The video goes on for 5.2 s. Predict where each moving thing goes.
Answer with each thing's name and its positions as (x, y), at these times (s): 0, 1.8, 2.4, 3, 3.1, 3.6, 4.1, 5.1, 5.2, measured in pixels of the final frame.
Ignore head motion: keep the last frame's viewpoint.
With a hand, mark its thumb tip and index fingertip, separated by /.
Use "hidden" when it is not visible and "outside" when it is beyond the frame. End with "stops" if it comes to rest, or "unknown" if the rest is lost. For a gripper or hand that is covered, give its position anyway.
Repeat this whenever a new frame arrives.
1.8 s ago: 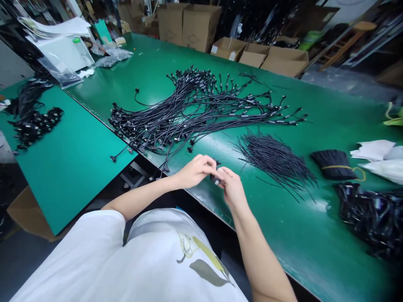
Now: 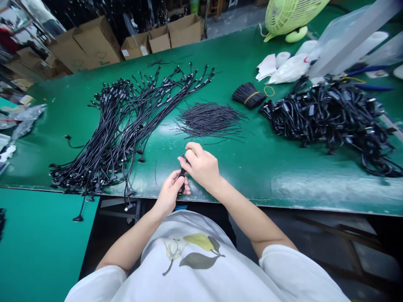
black cable with connectors: (183, 174) (304, 101) hidden hidden hidden hidden hidden hidden hidden
black cable with connectors: hidden hidden (121, 161) (112, 178) (153, 194) (144, 167) (143, 179) (149, 183) (155, 187)
left hand: (187, 175)/(187, 174) (125, 149)/(126, 148) (100, 204)/(109, 207) (107, 188)/(116, 181) (137, 192)/(145, 184) (108, 180)/(118, 174) (111, 181)/(121, 178) (147, 189)/(155, 190) (157, 196)/(162, 197)
right hand: (180, 158)/(184, 160) (278, 109)/(267, 100) (136, 124)/(135, 128) (173, 161)/(179, 165) (168, 193)/(174, 194) (187, 171)/(184, 166) (165, 187)/(164, 190) (165, 207)/(172, 209) (159, 200)/(165, 203)

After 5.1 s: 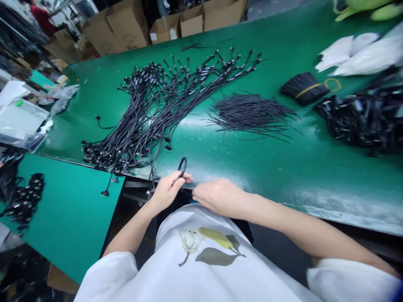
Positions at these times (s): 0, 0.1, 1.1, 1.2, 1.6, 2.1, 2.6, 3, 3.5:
black cable with connectors: (182, 170) (187, 174) (204, 189) (208, 188) (210, 189) (207, 205) (207, 197) (194, 170) (206, 172)
left hand: (181, 175)/(186, 178) (190, 184)/(193, 186) (204, 198)/(201, 205) (202, 196)/(209, 204) (212, 196)/(209, 203) (209, 208)/(203, 217) (203, 197)/(201, 198) (194, 174)/(192, 181) (207, 178)/(206, 184)
right hand: (198, 196)/(202, 200) (193, 188)/(197, 192) (207, 167)/(193, 172) (221, 156)/(194, 164) (213, 149)/(199, 166) (213, 203)/(213, 201) (210, 197)/(212, 206) (277, 124)/(276, 123) (299, 125)/(293, 128)

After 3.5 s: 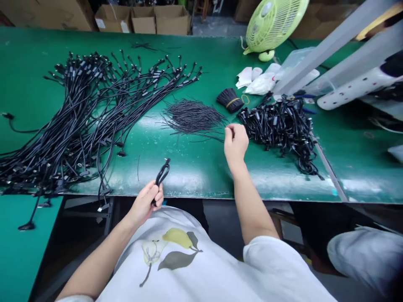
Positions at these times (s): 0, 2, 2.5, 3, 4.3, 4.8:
black cable with connectors: (161, 178) (147, 182) (151, 188) (156, 197) (166, 174) (169, 181)
left hand: (161, 184)/(162, 190) (152, 180)/(159, 173) unknown

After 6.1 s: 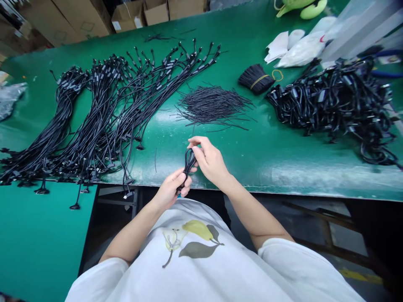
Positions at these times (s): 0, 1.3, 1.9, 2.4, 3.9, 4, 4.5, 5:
black cable with connectors: (188, 166) (181, 161) (221, 140) hidden hidden hidden hidden hidden
pile of long black cables: (117, 116) (117, 116) (117, 116) (117, 116) (118, 116) (119, 112) (104, 110) (107, 120)
left hand: (187, 173)/(195, 171) (172, 161)/(178, 152) (160, 169)/(157, 152) (134, 164)/(130, 153) (115, 106)/(108, 100) (115, 102)/(110, 97) (99, 116)/(102, 113) (136, 166)/(134, 154)
right hand: (194, 147)/(189, 144) (188, 170)/(182, 157) (217, 148)/(220, 141) unknown

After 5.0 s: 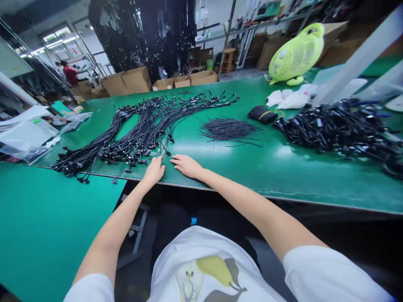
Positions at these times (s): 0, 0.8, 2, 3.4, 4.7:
black cable with connectors: hidden (156, 170) (166, 181) (187, 207) (196, 213)
left hand: (164, 167)/(163, 158) (134, 218)/(138, 230) (156, 198)/(160, 197) (186, 214)/(192, 221) (197, 215)/(207, 229)
right hand: (176, 164)/(171, 160) (172, 142)/(171, 145) unknown

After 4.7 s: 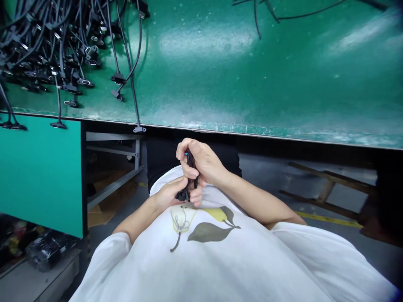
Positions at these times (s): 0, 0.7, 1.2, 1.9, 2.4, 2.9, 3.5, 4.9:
black cable with connectors: (188, 176) (158, 150) (159, 154) (183, 190) (191, 185) (184, 153) (190, 135) hidden
left hand: (190, 177)/(203, 187) (162, 149)/(168, 156) (165, 153)/(169, 159) (195, 184)/(186, 196) (197, 183)/(200, 191) (181, 154)/(181, 166) (190, 143)/(197, 145) (200, 154)/(206, 135)
right hand: (190, 140)/(181, 158) (177, 173)/(168, 169) (185, 170)/(181, 170) (201, 181)/(203, 182) (204, 181)/(206, 170) (261, 88)/(249, 82) (359, 4)/(329, 18) (199, 151)/(201, 154)

